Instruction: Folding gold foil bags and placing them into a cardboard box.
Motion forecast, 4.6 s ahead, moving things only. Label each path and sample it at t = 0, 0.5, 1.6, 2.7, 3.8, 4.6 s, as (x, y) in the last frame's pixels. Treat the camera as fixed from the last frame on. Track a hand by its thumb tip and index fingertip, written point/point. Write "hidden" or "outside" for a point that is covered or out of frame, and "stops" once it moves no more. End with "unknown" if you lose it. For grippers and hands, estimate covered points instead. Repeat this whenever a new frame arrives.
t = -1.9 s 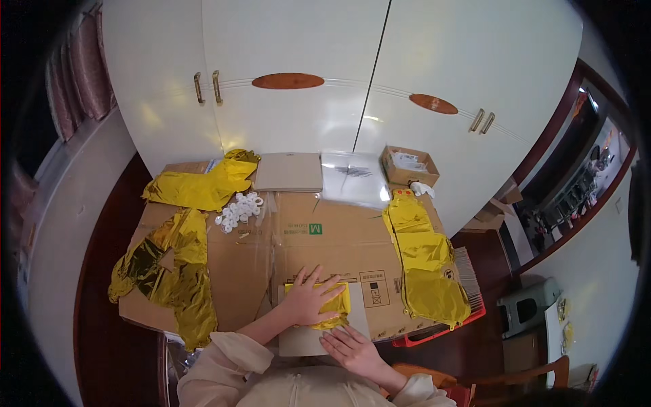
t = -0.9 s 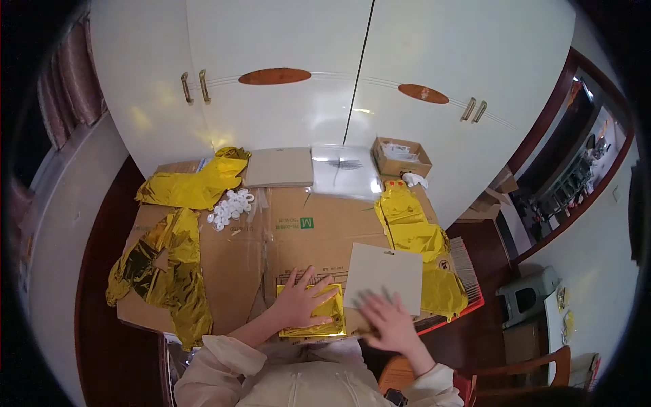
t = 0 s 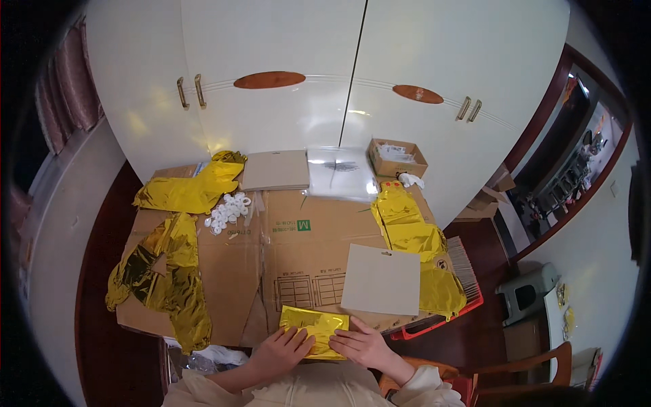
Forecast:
folded gold foil bag: (314, 333) (367, 285) (312, 298) (318, 306) (307, 325) (308, 326)
grey cardboard backing card: (381, 280) (381, 280) (377, 283) (323, 298) (309, 318) (309, 318)
left hand: (303, 353)/(310, 338) (348, 278)/(355, 268) (309, 308)/(312, 302) (310, 327)/(314, 324) (309, 354)/(315, 358) (321, 348)/(322, 311)
right hand: (342, 348)/(332, 342) (392, 275)/(395, 268) (378, 298)/(373, 278) (328, 307)/(321, 284) (318, 347)/(306, 304) (339, 339)/(334, 320)

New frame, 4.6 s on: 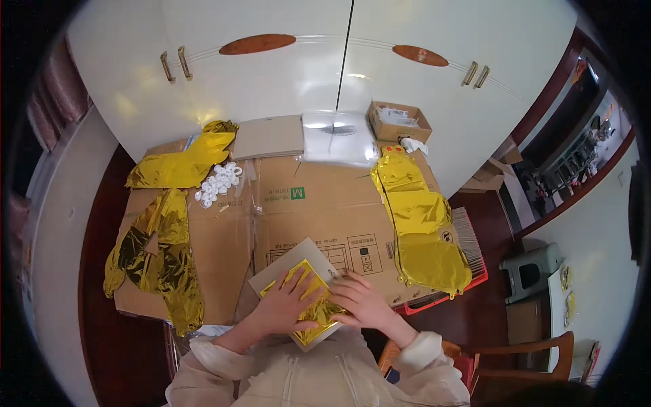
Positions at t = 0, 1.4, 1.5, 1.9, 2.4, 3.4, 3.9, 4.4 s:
right hand: (335, 316)/(330, 296) (345, 337)/(335, 324) (345, 337)/(335, 324) (342, 339)/(332, 324) (339, 339)/(332, 323) (347, 334)/(336, 320) (345, 330)/(341, 323) (347, 325)/(339, 320)

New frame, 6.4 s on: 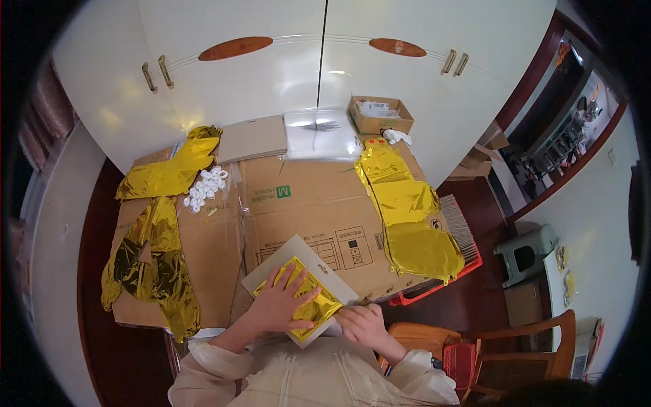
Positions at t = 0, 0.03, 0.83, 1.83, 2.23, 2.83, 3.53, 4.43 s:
right hand: (344, 322)/(338, 314) (344, 321)/(340, 311) (335, 310)/(340, 294) (333, 310)/(344, 302) (330, 312)/(343, 307) (330, 316)/(335, 314) (328, 320)/(332, 317) (329, 324)/(331, 317)

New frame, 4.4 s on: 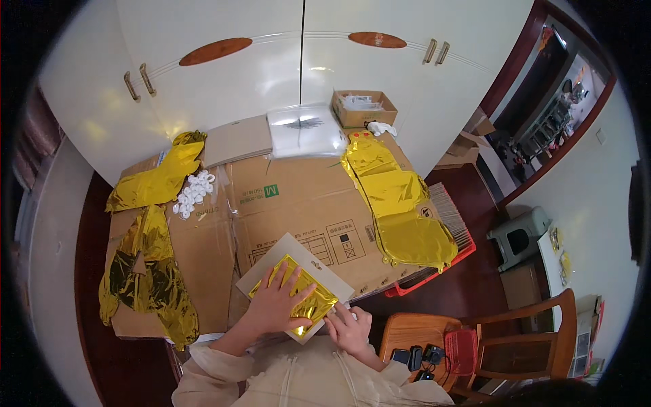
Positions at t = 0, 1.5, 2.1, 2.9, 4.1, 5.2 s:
folded gold foil bag: (294, 295) (293, 295) (294, 297) (291, 297) (274, 282) (274, 286)
grey cardboard backing card: (294, 288) (294, 288) (294, 289) (292, 290) (272, 276) (273, 280)
clear plastic bag: hidden hidden hidden hidden (278, 115) (297, 134)
left hand: (310, 325)/(314, 287) (310, 325)/(313, 287) (311, 322)/(304, 278) (285, 319)/(298, 305) (274, 306)/(281, 289) (278, 312)/(279, 289)
right hand: (327, 320)/(328, 313) (347, 309)/(340, 297) (330, 319)/(326, 293) (332, 317)/(318, 297) (278, 251)/(252, 239) (310, 159)/(311, 155)

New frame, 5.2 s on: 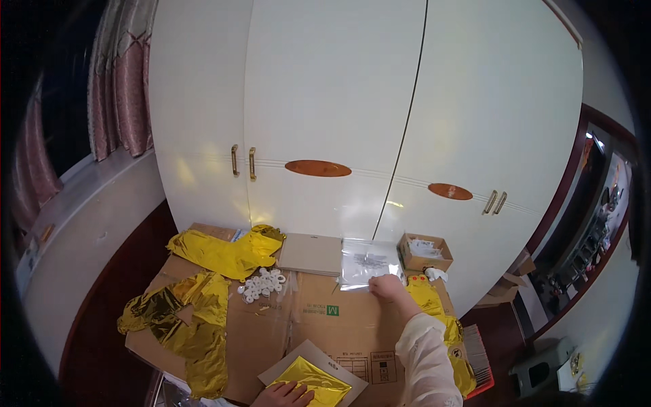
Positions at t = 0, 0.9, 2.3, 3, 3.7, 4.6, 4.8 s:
folded gold foil bag: (310, 385) (282, 386) (311, 395) (314, 390) (318, 383) (329, 375) (332, 374)
grey cardboard backing card: (312, 380) (285, 382) (309, 389) (313, 383) (320, 377) (328, 370) (331, 369)
clear plastic bag: (368, 266) (356, 350) (342, 359) (342, 358) (341, 361) (332, 366) (333, 364)
left hand: (305, 405)/(314, 388) (277, 400)/(280, 388) outside/(315, 400) (313, 406)/(321, 393) (318, 399)/(325, 386) (325, 391)/(331, 379) (329, 389)/(335, 378)
right hand: (372, 288)/(372, 285) (353, 375)/(355, 364) (330, 384)/(333, 380) (326, 376)/(327, 374) (337, 383)/(338, 380) (350, 390)/(352, 390) (353, 390)/(355, 389)

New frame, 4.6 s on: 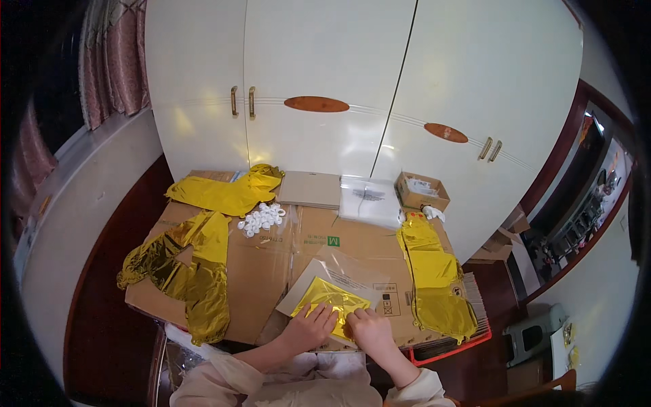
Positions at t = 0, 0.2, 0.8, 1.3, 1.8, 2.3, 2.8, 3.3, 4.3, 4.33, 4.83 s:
left hand: (328, 327)/(334, 313) (332, 325)/(337, 312) (335, 324)/(338, 313) (330, 330)/(332, 320) (312, 339)/(311, 336) (314, 362)/(318, 348) (308, 358)/(308, 342) (324, 359)/(325, 338) stops
right hand: (353, 325)/(355, 324) (356, 324)/(358, 323) (347, 318)/(347, 313) (354, 322)/(355, 318) (348, 330)/(348, 324) (334, 346)/(332, 321) (335, 343)/(327, 323) (335, 345)/(328, 322) (338, 329)/(339, 310) (337, 329)/(338, 310) (344, 334)/(339, 321)

